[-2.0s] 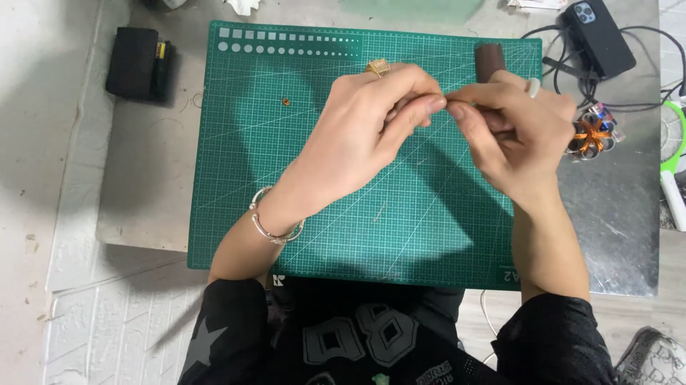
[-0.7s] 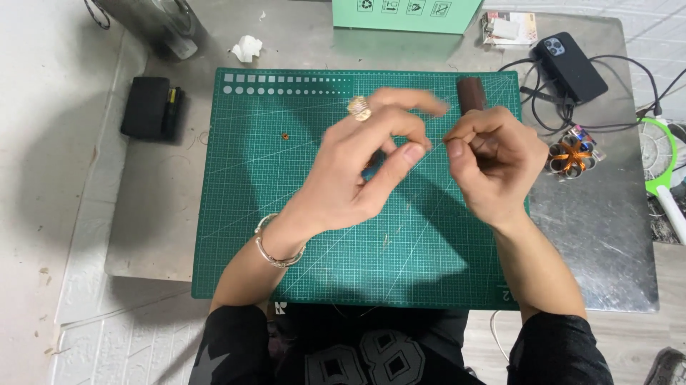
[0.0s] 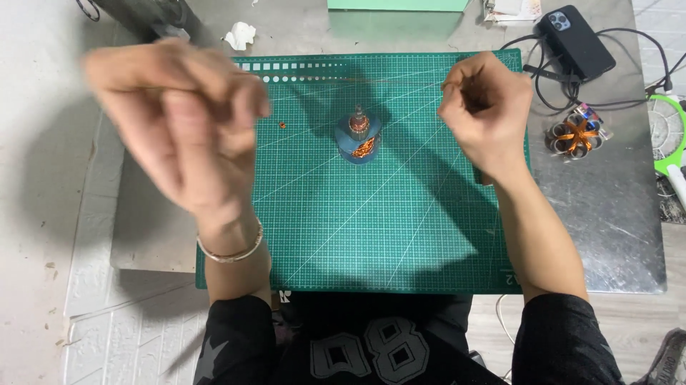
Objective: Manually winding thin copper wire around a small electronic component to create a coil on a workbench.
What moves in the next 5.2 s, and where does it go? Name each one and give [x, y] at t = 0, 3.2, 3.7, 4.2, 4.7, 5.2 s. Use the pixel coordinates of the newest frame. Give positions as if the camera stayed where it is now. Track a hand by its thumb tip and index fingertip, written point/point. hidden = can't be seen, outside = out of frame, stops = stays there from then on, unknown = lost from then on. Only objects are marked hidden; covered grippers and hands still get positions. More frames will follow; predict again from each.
thin copper wire: [348, 81] [275, 95] [272, 100] [267, 84] [291, 59] [300, 124]
right hand: [447, 87]/[449, 94] [501, 131]/[499, 110] [502, 139]/[502, 132] [493, 121]/[485, 110] [518, 70]/[510, 75] [495, 82]/[491, 81]

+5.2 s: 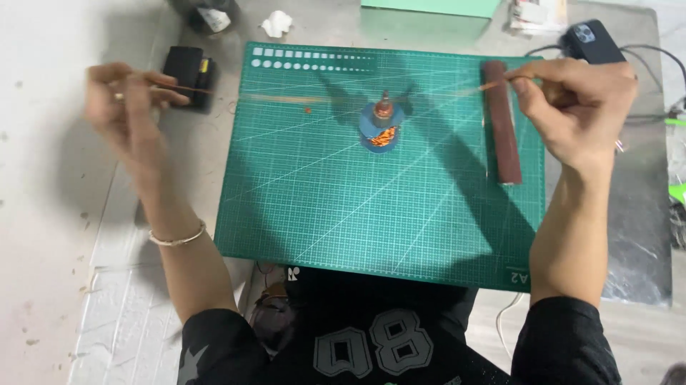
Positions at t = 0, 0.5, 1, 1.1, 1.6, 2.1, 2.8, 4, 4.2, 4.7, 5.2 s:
thin copper wire: [332, 101] [430, 147] [408, 158] [464, 163] [441, 232] [443, 227] [425, 216] [393, 170] [395, 197] [376, 145] [382, 163]
left hand: [132, 73]/[138, 79] [238, 130]/[245, 134] [295, 159]/[294, 160] [305, 162]/[304, 166] [392, 163]/[387, 165] [392, 162]/[391, 148] [396, 184]/[402, 169] [381, 167]/[387, 169] [361, 161]/[369, 165] [352, 141]/[354, 124] [362, 129]/[364, 120]
right hand: [516, 78]/[513, 78] [577, 55]/[572, 54] unknown

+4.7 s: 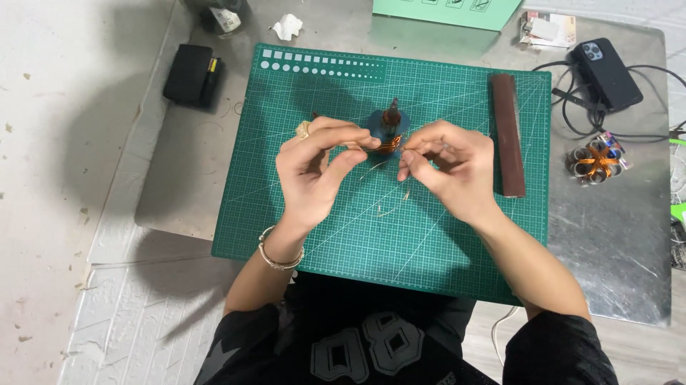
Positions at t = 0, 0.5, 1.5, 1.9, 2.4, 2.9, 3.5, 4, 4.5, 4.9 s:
thin copper wire: [388, 155] [393, 173] [393, 157] [395, 158] [395, 152] [405, 154] [407, 145] [401, 144] [404, 149] [398, 182]
left hand: [365, 150]/[369, 134] [376, 139]/[378, 130] [394, 140]/[381, 112] [395, 143]/[388, 124] [398, 147]/[397, 128] [399, 148]/[404, 136] [396, 143]/[405, 135] [387, 136]/[398, 132] [392, 130]/[399, 131] [394, 124]/[401, 123]
right hand: [406, 153]/[402, 153] [405, 154]/[403, 150] [404, 149]/[399, 147] [407, 147]/[401, 147] [404, 148]/[400, 148] [402, 153]/[397, 159] [420, 140]/[409, 143] [411, 149]/[401, 146] [413, 145]/[405, 141] [408, 148]/[400, 146]

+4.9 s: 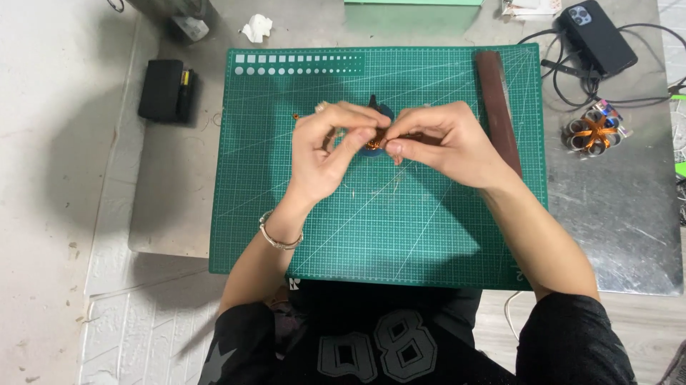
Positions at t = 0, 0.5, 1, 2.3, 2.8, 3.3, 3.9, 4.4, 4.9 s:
thin copper wire: [384, 186] [383, 128] [389, 110] [396, 101] [411, 98] [437, 82] [418, 78] [437, 66] [386, 69]
left hand: [372, 126]/[379, 125] [338, 105]/[336, 96] [374, 127]/[368, 110] [307, 102]/[310, 103] [408, 114]/[402, 77] [429, 87]/[427, 96] [402, 71]/[414, 81] [320, 31]/[339, 44] [244, 16]/[257, 39]
right hand: [391, 149]/[382, 147] [401, 118]/[395, 121] [401, 111]/[398, 110] [476, 73]/[467, 81] [449, 82]/[446, 84] [443, 84]/[442, 78] [434, 132]/[424, 114] [491, 93]/[482, 95] [460, 106]/[454, 110]

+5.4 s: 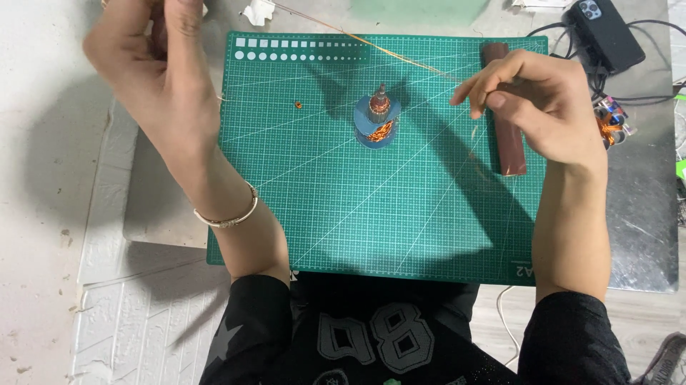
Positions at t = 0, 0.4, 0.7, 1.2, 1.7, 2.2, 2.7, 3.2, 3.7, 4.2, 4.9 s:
thin copper wire: [391, 53] [402, 34] [382, 50] [366, 60] [362, 63] [363, 78] [363, 72] [401, 80] [332, 133] [385, 152] [356, 235]
left hand: outside/[194, 39] outside/[159, 43] outside/[151, 21] outside/[150, 5] [98, 0]/[140, 18] [103, 7]/[140, 13] [118, 7]/[154, 18] [235, 80]/[246, 92] [241, 172]/[240, 165] [385, 164]/[396, 164] [391, 143]/[401, 160]
right hand: [488, 93]/[481, 105] [493, 103]/[482, 96] [500, 99]/[491, 100] [502, 100]/[501, 95] [504, 105]/[487, 107] [499, 128]/[498, 119] [516, 113]/[514, 109] [553, 71]/[546, 78] [420, 126]/[419, 127] [388, 160]/[377, 153] [412, 145]/[406, 144]

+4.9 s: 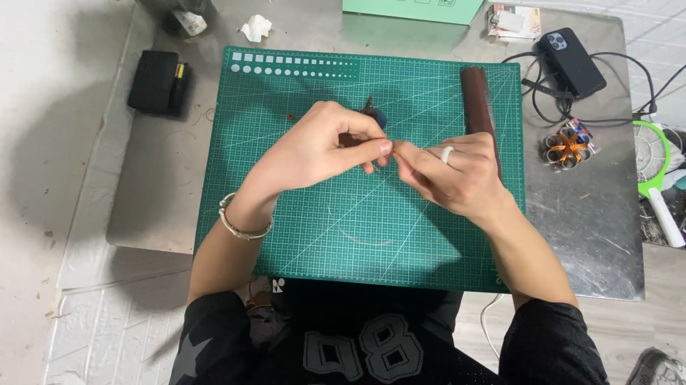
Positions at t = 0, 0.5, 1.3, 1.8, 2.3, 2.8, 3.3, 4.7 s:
thin copper wire: [348, 234] [383, 193] [409, 114] [428, 129] [424, 213] [407, 209] [425, 113] [426, 114]
left hand: [383, 148]/[392, 164] [411, 134]/[416, 139] [349, 127]/[352, 135] [421, 137]/[421, 126] [423, 129]/[417, 132] [416, 119]/[409, 126] [405, 113]/[401, 115] [417, 118]/[414, 120]
right hand: [402, 150]/[396, 150] [428, 137]/[417, 128] [485, 110]/[464, 113] [434, 133]/[436, 131] [433, 139]/[435, 132] [434, 128]/[433, 129] [447, 111]/[443, 115] [437, 116]/[437, 115]

